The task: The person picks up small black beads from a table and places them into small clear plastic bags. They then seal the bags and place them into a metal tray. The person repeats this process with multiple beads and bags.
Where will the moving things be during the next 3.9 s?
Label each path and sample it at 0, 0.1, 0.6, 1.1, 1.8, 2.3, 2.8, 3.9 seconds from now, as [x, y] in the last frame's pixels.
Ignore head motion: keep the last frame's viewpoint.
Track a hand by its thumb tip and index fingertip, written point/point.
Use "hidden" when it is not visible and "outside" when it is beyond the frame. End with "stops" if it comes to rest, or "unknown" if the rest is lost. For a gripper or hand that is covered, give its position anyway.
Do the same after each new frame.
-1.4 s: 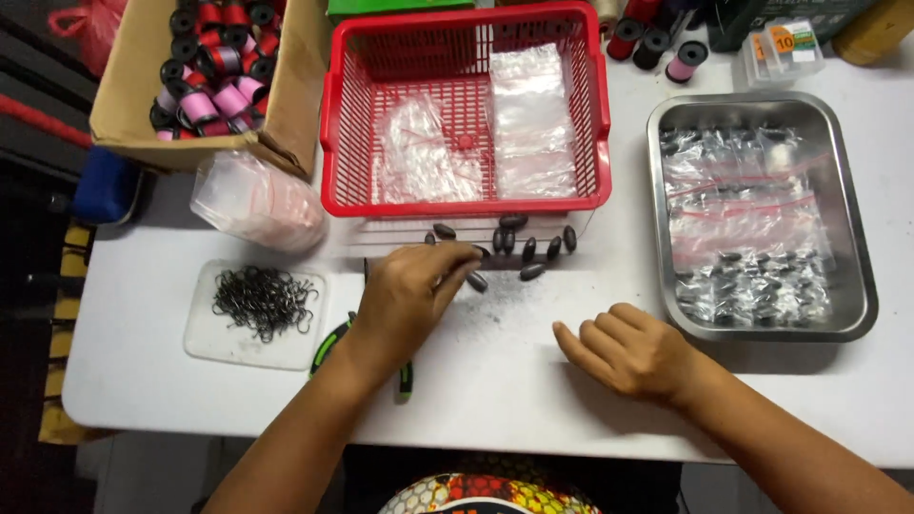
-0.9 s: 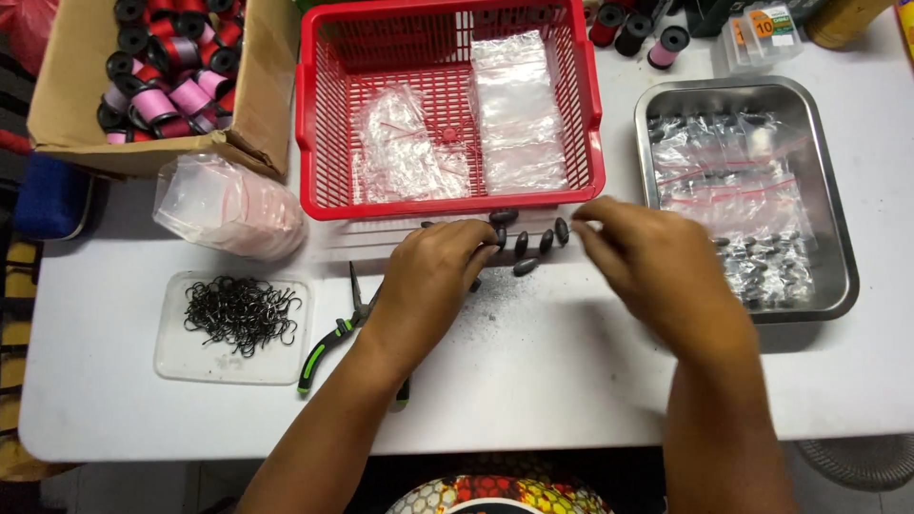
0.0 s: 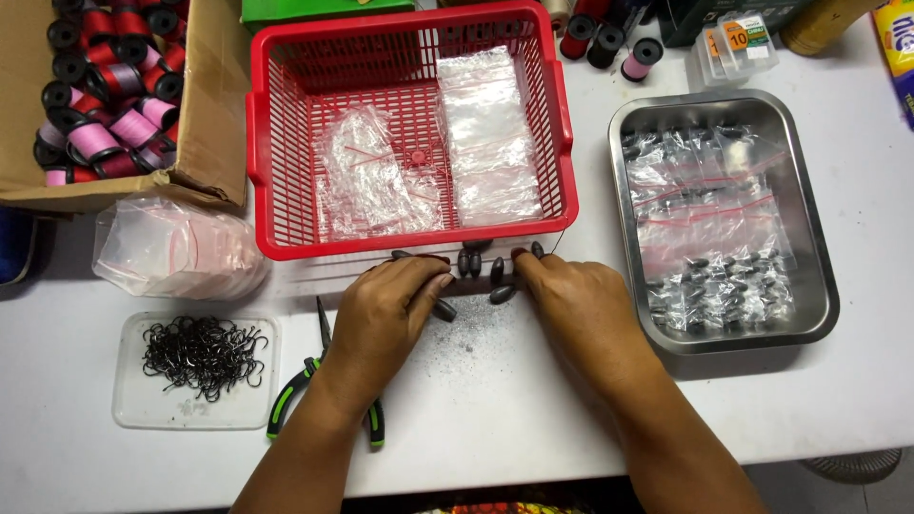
black oval bead: [514, 271] [513, 271] [508, 268] [522, 271] [508, 272] [519, 263] [466, 293] [449, 279]
left hand: [446, 274]/[451, 269] [447, 276]/[454, 271] [441, 272]/[449, 259] [414, 263]/[420, 254] [393, 271]/[398, 265] [375, 266]/[391, 275] [448, 298]/[452, 269] [448, 287]/[451, 258]
right hand: [545, 270]/[526, 270] [547, 268]/[527, 273] [514, 276]/[516, 262] [527, 283]/[529, 265] [542, 279]/[523, 272] [532, 272]/[530, 258] [488, 296]/[485, 277] [565, 219]/[565, 204]

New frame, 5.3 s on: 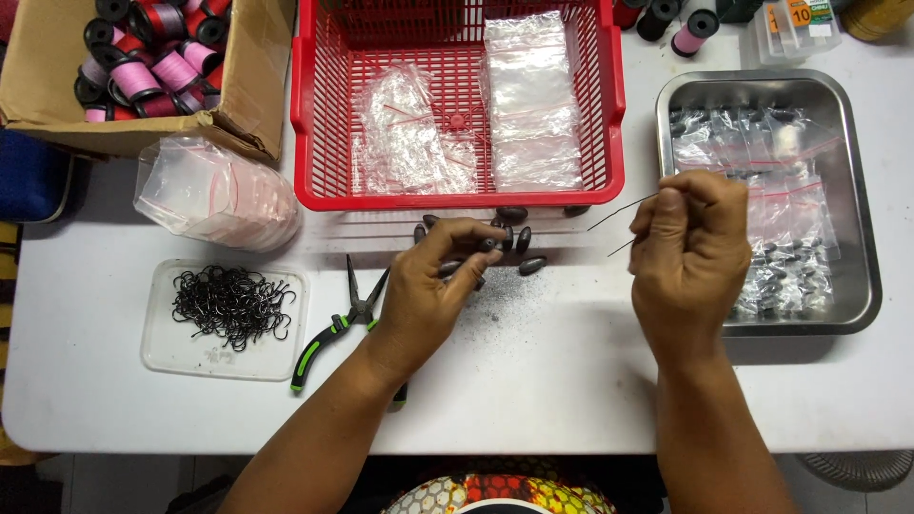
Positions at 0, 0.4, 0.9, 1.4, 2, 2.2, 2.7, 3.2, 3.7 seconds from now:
black oval bead: [488, 246] [500, 257] [501, 257] [509, 268] [510, 267] [514, 274] [519, 279] [523, 277] [528, 275]
thin bent metal wire: [628, 207] [554, 247] [537, 257] [543, 259] [536, 263] [538, 272] [545, 267] [538, 269] [551, 300]
left hand: [492, 257]/[495, 234] [509, 267]/[506, 245] [507, 265]/[507, 244] [513, 273]/[514, 250] [520, 273]/[520, 251] [522, 279]/[523, 256] [529, 284]/[529, 261] [528, 283]/[535, 260] [530, 278]/[541, 255]
right hand: [671, 193]/[666, 192] [585, 239]/[575, 228] [561, 264]/[547, 255] [563, 254]/[559, 247] [573, 260]/[552, 259] [549, 264]/[536, 267] [580, 260]/[558, 267] [556, 259]/[543, 276] [573, 250]/[554, 276]

